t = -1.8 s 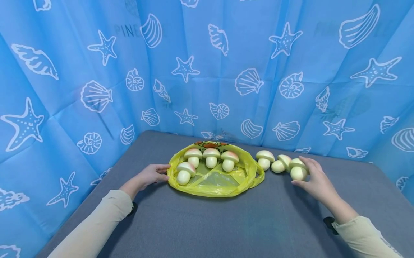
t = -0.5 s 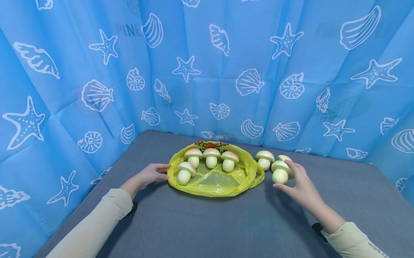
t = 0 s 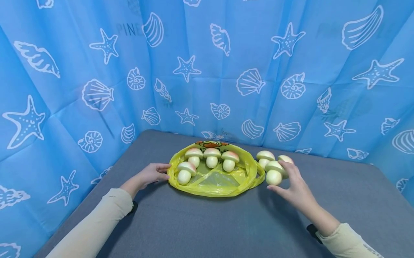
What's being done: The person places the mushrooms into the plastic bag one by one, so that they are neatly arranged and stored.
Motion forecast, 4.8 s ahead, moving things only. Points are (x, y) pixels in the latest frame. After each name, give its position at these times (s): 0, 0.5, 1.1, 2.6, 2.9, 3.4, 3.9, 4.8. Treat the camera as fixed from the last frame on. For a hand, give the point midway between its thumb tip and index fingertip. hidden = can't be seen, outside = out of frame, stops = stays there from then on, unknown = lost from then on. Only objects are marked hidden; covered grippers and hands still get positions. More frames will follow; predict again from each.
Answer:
toy mushroom with pinkish cap: (274, 173) (264, 171) (250, 171) (226, 177) (222, 178) (213, 177) (207, 178) (204, 175)
right hand: (277, 175) (267, 172) (252, 172) (228, 178) (224, 179) (216, 178) (210, 177) (207, 174)

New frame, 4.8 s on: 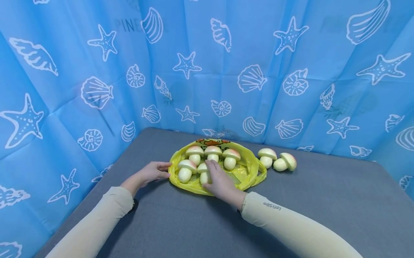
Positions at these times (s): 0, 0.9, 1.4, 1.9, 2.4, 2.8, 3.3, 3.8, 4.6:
right hand: (208, 172) (212, 171) (225, 169) (239, 167) (248, 165) (255, 163) (265, 162) (273, 161) (283, 158)

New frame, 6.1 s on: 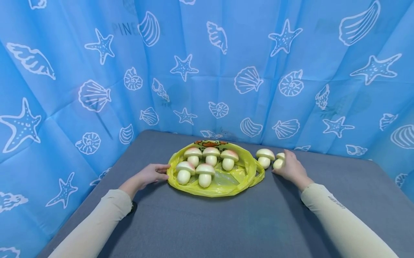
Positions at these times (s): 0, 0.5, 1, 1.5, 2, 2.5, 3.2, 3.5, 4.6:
toy mushroom with pinkish cap: (281, 162) (284, 162) (287, 162) (285, 160) (283, 162) (275, 165) (261, 172) (255, 173) (235, 174)
right hand: (283, 161) (287, 162) (291, 161) (289, 160) (287, 161) (279, 166) (265, 172) (259, 173) (240, 174)

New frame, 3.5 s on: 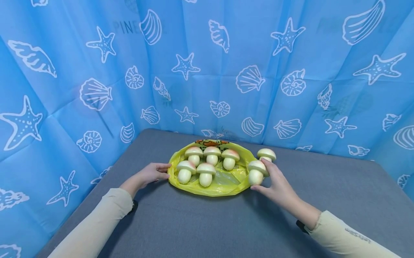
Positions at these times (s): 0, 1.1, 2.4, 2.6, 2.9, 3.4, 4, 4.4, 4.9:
toy mushroom with pinkish cap: (257, 173) (236, 173) (226, 177) stops
right hand: (260, 173) (241, 173) (229, 177) (229, 177) (229, 177) (229, 176) (240, 172) (248, 171) (263, 164)

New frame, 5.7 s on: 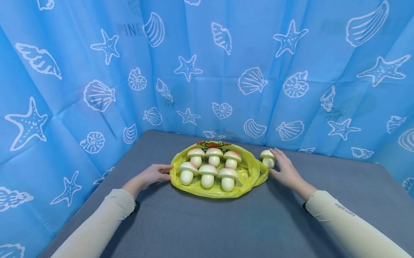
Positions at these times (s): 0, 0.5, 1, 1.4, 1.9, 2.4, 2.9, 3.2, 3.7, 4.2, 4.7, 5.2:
toy mushroom with pinkish cap: (268, 159) (268, 159) (268, 159) (267, 158) (265, 158) (266, 158) (272, 158) (274, 159) (272, 161) (265, 164) (259, 166) (252, 169)
right hand: (274, 160) (273, 162) (273, 162) (271, 158) (269, 157) (270, 157) (276, 156) (278, 158) (275, 160) (268, 163) (263, 165) (256, 168)

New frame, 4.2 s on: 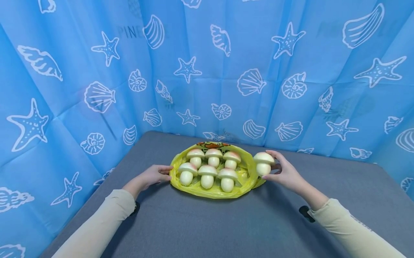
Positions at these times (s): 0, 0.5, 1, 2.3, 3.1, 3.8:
toy mushroom with pinkish cap: (264, 164) (258, 166) (251, 169) (245, 176) stops
right hand: (267, 163) (262, 165) (255, 168) (249, 176) stops

